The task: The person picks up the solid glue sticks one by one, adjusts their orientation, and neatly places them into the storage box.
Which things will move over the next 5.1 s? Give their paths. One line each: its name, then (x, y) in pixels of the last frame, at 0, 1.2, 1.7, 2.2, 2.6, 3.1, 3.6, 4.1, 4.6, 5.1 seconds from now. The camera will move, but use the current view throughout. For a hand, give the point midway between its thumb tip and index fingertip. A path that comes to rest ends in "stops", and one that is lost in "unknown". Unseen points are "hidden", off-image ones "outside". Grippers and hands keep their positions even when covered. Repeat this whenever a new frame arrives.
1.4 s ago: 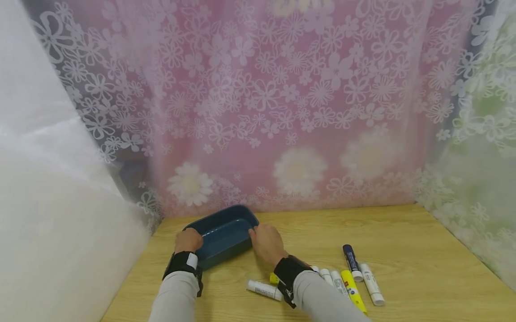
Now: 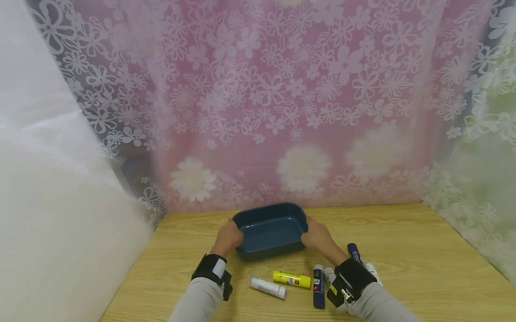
dark teal storage box: (271, 232) (294, 236) stops
right hand: (311, 226) (336, 235) (336, 237) (336, 238) (338, 235) (357, 236) (355, 257) (357, 255) (353, 248) (352, 241)

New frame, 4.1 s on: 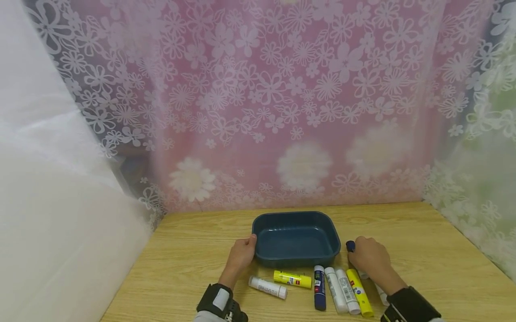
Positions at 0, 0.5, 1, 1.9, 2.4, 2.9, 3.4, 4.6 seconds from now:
navy blue glue stick: (356, 259) (353, 249) (353, 247) (325, 217) (318, 229) hidden hidden hidden
right hand: (358, 255) (354, 248) (353, 241) (325, 213) (320, 226) (317, 233) stops

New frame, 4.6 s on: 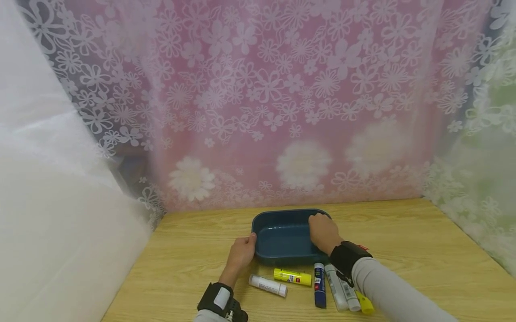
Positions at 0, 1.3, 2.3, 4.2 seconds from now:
right hand: (316, 228) (324, 218) (344, 214) (367, 269)

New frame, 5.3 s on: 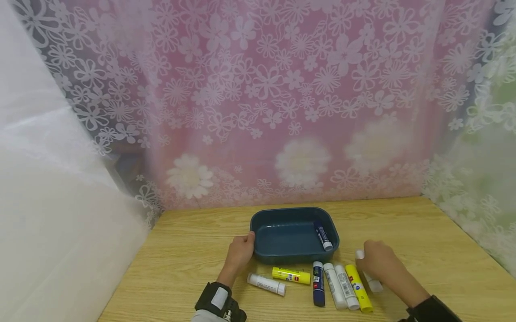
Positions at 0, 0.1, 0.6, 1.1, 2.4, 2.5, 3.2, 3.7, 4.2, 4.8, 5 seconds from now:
white glue stick: (367, 268) (366, 267) (358, 249) (346, 228) (318, 223) (316, 224) (315, 234) hidden hidden hidden hidden

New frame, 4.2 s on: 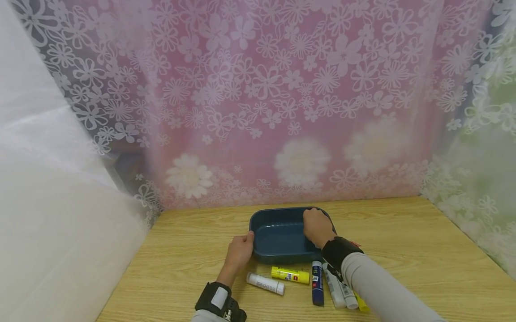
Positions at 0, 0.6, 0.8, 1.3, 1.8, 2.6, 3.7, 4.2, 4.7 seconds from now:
right hand: (311, 224) (311, 225) (311, 225) (312, 225) (312, 225) (312, 225) (311, 218) (319, 208) (333, 218)

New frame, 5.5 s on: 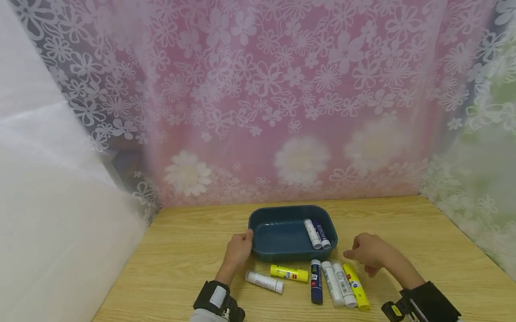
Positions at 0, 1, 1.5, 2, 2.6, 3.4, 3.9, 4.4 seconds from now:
yellow glue stick: (356, 286) (357, 282) (356, 273) (358, 270) (358, 270) (357, 271) (361, 258) (359, 245)
right hand: (352, 253) (354, 269) (352, 260) (353, 260) (353, 260) (354, 260) (357, 250) (354, 236)

